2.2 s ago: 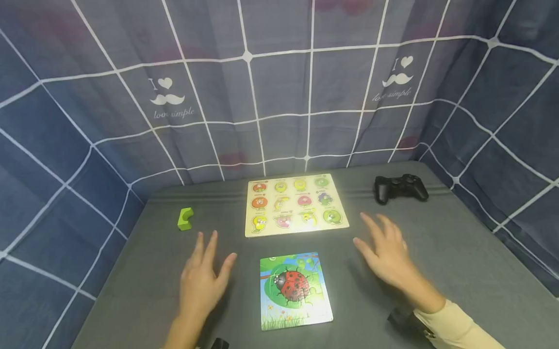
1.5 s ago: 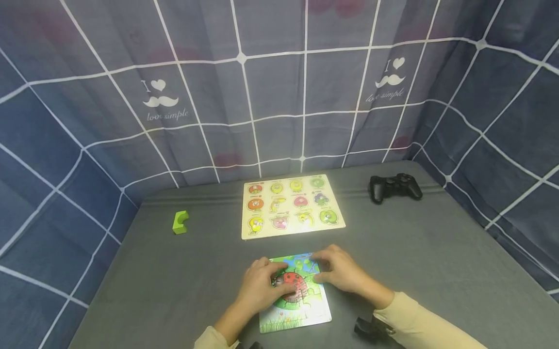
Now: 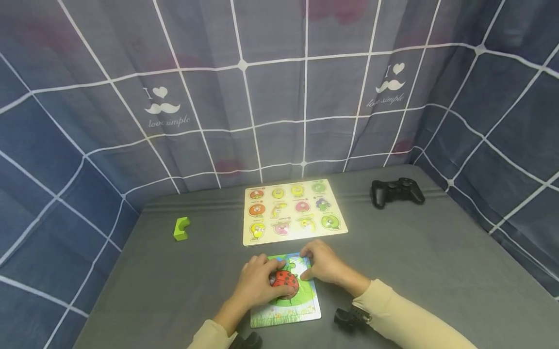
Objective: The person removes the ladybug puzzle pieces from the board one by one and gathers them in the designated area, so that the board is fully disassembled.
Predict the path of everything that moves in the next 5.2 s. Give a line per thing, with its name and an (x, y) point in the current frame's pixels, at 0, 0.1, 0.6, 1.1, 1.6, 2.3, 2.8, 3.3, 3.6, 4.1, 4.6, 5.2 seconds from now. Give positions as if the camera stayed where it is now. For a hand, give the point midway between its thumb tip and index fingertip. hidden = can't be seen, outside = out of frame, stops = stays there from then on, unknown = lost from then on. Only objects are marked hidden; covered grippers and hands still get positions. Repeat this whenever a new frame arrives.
blue and green corner puzzle piece: (299, 263) (299, 262) (298, 263) (298, 264) (298, 264) (352, 254) (363, 253) stops
left hand: (287, 280) (287, 280) (287, 281) (286, 280) (286, 280) (286, 281) (287, 281) (287, 281) (288, 282) (275, 278) stops
right hand: (299, 273) (299, 272) (299, 269) (298, 270) (298, 272) (355, 257) (368, 256) (369, 256) (332, 259) (284, 272) stops

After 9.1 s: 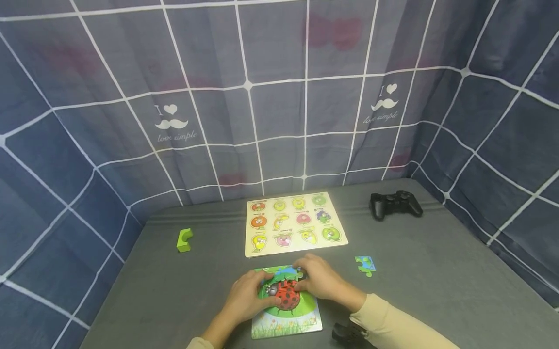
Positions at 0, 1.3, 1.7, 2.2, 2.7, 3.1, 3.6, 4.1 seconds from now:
blue, green and red edge puzzle piece: (287, 274) (334, 267) (334, 266) (338, 265) (339, 265) (338, 265) (338, 265) hidden
right hand: (292, 282) (339, 272) (340, 270) (342, 270) (344, 268) (344, 269) (343, 269) (313, 270)

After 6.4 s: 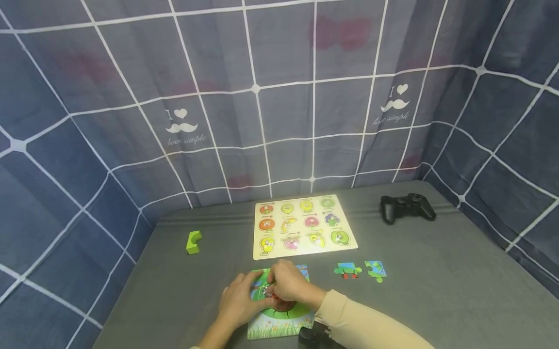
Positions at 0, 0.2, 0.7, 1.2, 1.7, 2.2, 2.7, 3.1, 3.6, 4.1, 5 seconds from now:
green corner puzzle piece: (262, 278) (262, 278) (263, 279) (263, 279) (262, 279) (264, 280) (305, 271) (330, 260) (320, 271) stops
left hand: (268, 290) (268, 289) (267, 290) (267, 289) (265, 288) (268, 288) (265, 288) (264, 290) (257, 292) (258, 291) (263, 293)
right hand: (267, 294) (267, 294) (264, 289) (264, 285) (263, 284) (270, 285) (306, 275) (332, 263) (323, 274) stops

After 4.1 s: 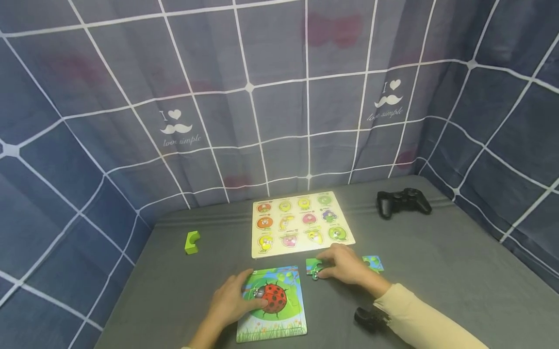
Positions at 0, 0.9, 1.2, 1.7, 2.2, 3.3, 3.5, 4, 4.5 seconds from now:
left hand: (257, 289) (261, 290) (261, 291) (265, 294) (266, 293) (274, 305) (275, 304) (283, 312) (282, 311)
right hand: (317, 271) (318, 269) (318, 269) (288, 300) (286, 304) (290, 306) stops

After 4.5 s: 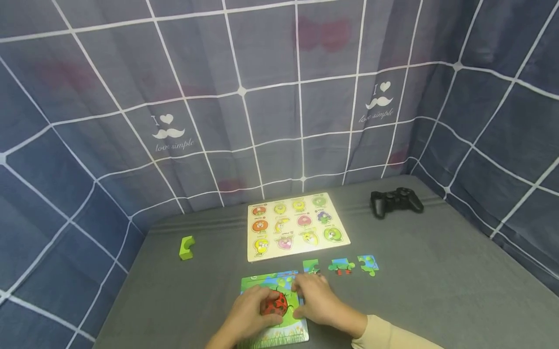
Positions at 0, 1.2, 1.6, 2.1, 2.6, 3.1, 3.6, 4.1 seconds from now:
red and light green puzzle piece: (288, 302) (363, 278) (379, 283) (376, 280) (375, 283) (375, 283) (374, 284) hidden
left hand: (279, 314) (279, 314) (279, 313) (278, 312) (278, 314) (278, 314) (278, 312) (261, 315)
right hand: (290, 311) (365, 283) (384, 287) (380, 286) (380, 289) (378, 289) (378, 287) (338, 299)

